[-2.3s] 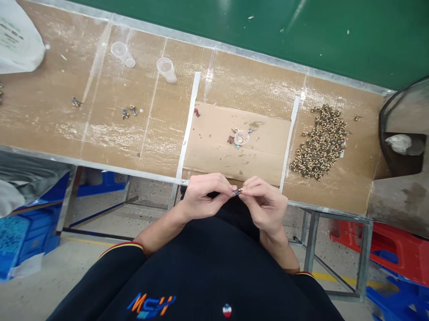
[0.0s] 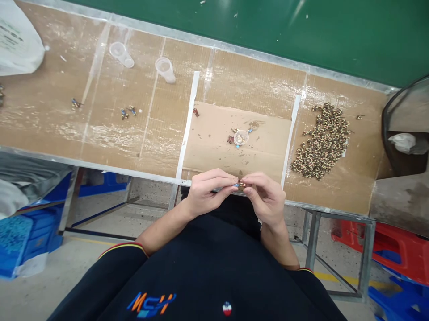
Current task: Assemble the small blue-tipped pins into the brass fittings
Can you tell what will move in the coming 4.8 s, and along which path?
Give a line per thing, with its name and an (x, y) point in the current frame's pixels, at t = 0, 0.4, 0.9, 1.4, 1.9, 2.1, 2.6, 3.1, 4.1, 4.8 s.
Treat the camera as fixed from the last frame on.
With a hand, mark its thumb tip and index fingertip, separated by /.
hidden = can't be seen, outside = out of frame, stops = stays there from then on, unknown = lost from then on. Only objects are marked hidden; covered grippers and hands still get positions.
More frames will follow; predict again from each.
blue pin with brass fitting: (239, 185) (239, 187) (235, 189) (238, 195) (240, 197) (240, 196) (242, 182) (242, 183) (242, 190) (149, 125)
left hand: (237, 187)/(241, 187) (237, 188)/(241, 186) (235, 189)/(238, 191) (235, 195)/(237, 199) (238, 196)/(240, 202) (239, 197)/(241, 202) (242, 184)/(240, 184) (245, 190)/(245, 182) (242, 190)/(243, 193) (153, 126)/(151, 135)
right hand: (242, 188)/(239, 181) (241, 188)/(238, 186) (240, 190)/(238, 188) (240, 194)/(235, 194) (243, 194)/(238, 196) (243, 195)/(238, 195) (250, 184)/(250, 180) (248, 183)/(245, 182) (243, 189)/(241, 192) (251, 178)/(247, 175)

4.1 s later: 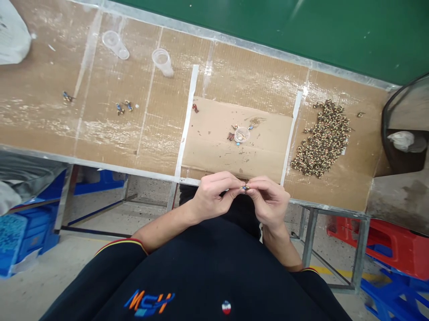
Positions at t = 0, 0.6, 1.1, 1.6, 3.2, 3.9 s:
blue pin with brass fitting: (245, 188) (151, 121) (103, 90) stops
left hand: (244, 188)/(245, 191) (151, 121)/(150, 131) (239, 227)/(255, 215) unknown
right hand: (245, 187)/(242, 190) (252, 176)/(248, 172) (221, 254)/(216, 230) (207, 239)/(212, 216) unknown

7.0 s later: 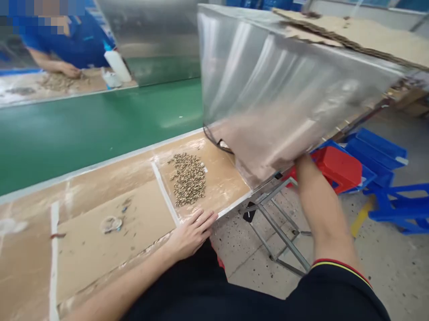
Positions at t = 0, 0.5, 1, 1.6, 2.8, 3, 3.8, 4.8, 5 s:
small blue-tipped pin: hidden hidden hidden (69, 298) (74, 278) (69, 279) (57, 286) (52, 289) (57, 282)
left hand: (207, 238)/(211, 230) outside/(178, 320) outside (68, 302)/(81, 293) (67, 281)/(79, 279) (63, 282)/(73, 282) (49, 289)/(62, 288) (49, 289)/(54, 289) (56, 284)/(58, 283)

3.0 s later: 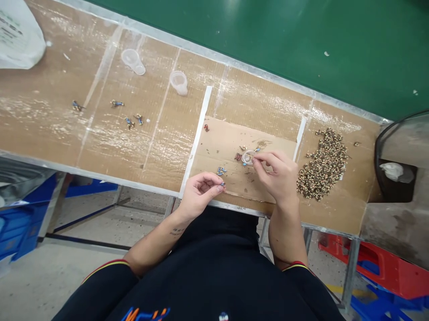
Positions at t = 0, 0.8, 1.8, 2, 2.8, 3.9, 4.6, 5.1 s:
small blue-tipped pin: (223, 184) (215, 182) (219, 186) (226, 185) (248, 194) (246, 195) (226, 188) (233, 193)
thin wooden stick: (253, 156) (256, 161) (264, 158) (267, 162) (264, 199) (260, 201) (255, 159) hidden
left hand: (225, 187)/(219, 185) (216, 183)/(211, 182) (220, 186)/(217, 185) (228, 188)/(225, 186) (250, 196)/(244, 186) (248, 196)/(243, 188) (228, 190)/(221, 188) (236, 194)/(227, 193)
right hand: (255, 157)/(250, 159) (256, 162)/(252, 163) (273, 157)/(272, 160) (281, 162)/(283, 167) (290, 203)/(288, 203) (276, 205)/(277, 207) (258, 167)/(255, 160) (309, 155)/(303, 151)

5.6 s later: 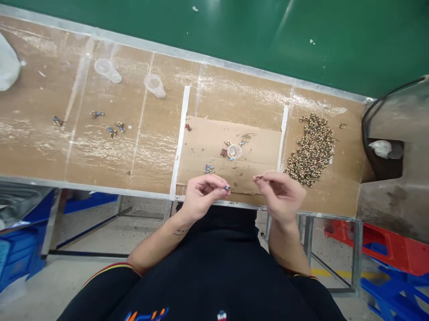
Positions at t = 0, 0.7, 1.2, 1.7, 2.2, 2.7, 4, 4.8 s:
small blue-tipped pin: (227, 188) (226, 192) (223, 197) (220, 192) (219, 192) (222, 192) (136, 142) (130, 140)
brass fitting: (257, 178) (229, 193) (226, 196) (224, 192) (224, 193) (227, 191) (141, 144) (135, 143)
left hand: (229, 190)/(224, 189) (225, 193)/(229, 195) (224, 199)/(220, 198) (221, 194)/(217, 192) (222, 193)/(221, 192) (224, 193)/(224, 192) (134, 142)/(130, 140) (208, 172)/(214, 169)
right hand: (257, 181)/(257, 179) (229, 192)/(228, 194) (227, 197)/(225, 200) (223, 197)/(224, 186) (228, 191)/(222, 193) (228, 190)/(225, 192) (229, 196)/(227, 183) (239, 168)/(238, 161)

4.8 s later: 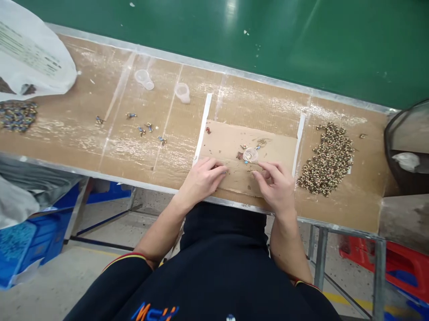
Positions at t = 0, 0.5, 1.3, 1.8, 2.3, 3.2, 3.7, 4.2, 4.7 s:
thin wooden stick: (255, 161) (254, 158) (265, 159) (262, 187) (253, 187) (251, 186) (254, 157) (253, 157) (269, 167)
small blue-tipped pin: hidden (217, 157) (228, 171) (240, 182) (239, 181) (241, 182) (230, 180) (228, 180) (235, 177)
left hand: (224, 173)/(229, 171) (208, 166)/(221, 158) (230, 171)/(226, 171) (240, 182)/(239, 180) (239, 180)/(239, 179) (241, 181)/(240, 180) (231, 178)/(227, 177) (231, 178)/(226, 177) (236, 176)/(233, 176)
right hand: (254, 170)/(254, 164) (248, 164)/(248, 159) (277, 159)/(275, 162) (275, 184)/(276, 191) (262, 185)/(265, 192) (259, 184)/(261, 191) (257, 160)/(253, 158) (256, 158)/(251, 155) (278, 171)/(277, 168)

